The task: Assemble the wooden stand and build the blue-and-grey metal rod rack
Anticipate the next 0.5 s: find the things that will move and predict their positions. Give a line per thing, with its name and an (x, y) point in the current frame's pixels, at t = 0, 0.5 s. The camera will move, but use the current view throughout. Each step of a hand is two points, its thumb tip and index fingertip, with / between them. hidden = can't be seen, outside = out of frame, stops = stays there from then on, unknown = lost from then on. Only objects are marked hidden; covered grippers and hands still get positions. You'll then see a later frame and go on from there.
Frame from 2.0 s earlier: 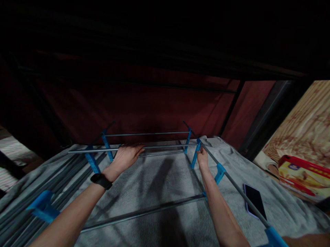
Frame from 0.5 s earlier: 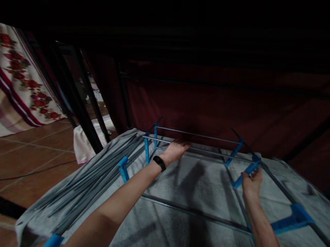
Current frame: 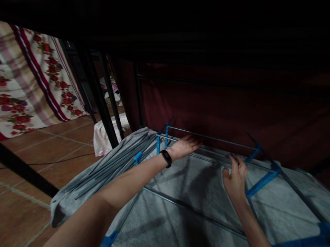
left hand: (192, 146)/(202, 145) (178, 138)/(185, 137)
right hand: (226, 168)/(228, 155) (198, 152)/(195, 143)

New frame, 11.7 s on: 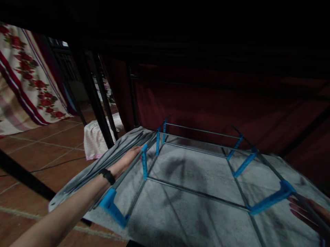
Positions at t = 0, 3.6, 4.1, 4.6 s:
grey metal rod: hidden hidden (191, 211) (190, 191)

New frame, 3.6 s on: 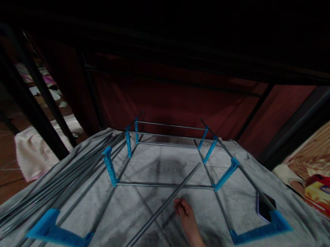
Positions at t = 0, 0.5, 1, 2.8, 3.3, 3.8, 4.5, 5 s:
grey metal rod: hidden (164, 206) (162, 186) (170, 161) (171, 162) (171, 161) stops
right hand: (178, 204)/(175, 204) (195, 182)/(194, 181) (197, 165)/(197, 166) (184, 164)/(185, 163) unknown

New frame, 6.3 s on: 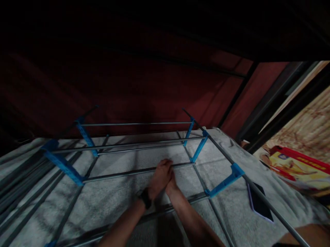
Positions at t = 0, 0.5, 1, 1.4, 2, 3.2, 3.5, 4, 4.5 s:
left hand: (170, 168)/(174, 165) (196, 166)/(192, 162) (194, 165)/(192, 161) (193, 164)/(192, 160) (194, 163)/(191, 162) (194, 163)/(190, 164) (193, 161)/(190, 162) stops
right hand: (165, 162)/(160, 165) (164, 163)/(163, 162) (192, 174)/(190, 174) (193, 167)/(194, 159) stops

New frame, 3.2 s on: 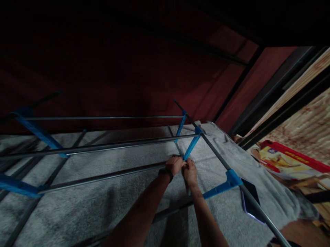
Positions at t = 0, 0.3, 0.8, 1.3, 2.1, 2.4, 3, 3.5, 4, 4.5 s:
left hand: (185, 163)/(181, 164) (184, 161)/(181, 162) (184, 162)/(181, 160) (184, 162)/(181, 159) (183, 163)/(181, 158) (184, 162)/(182, 163) (184, 162)/(181, 164) (176, 163)/(177, 162) (176, 164)/(175, 163) (174, 169)/(173, 166)

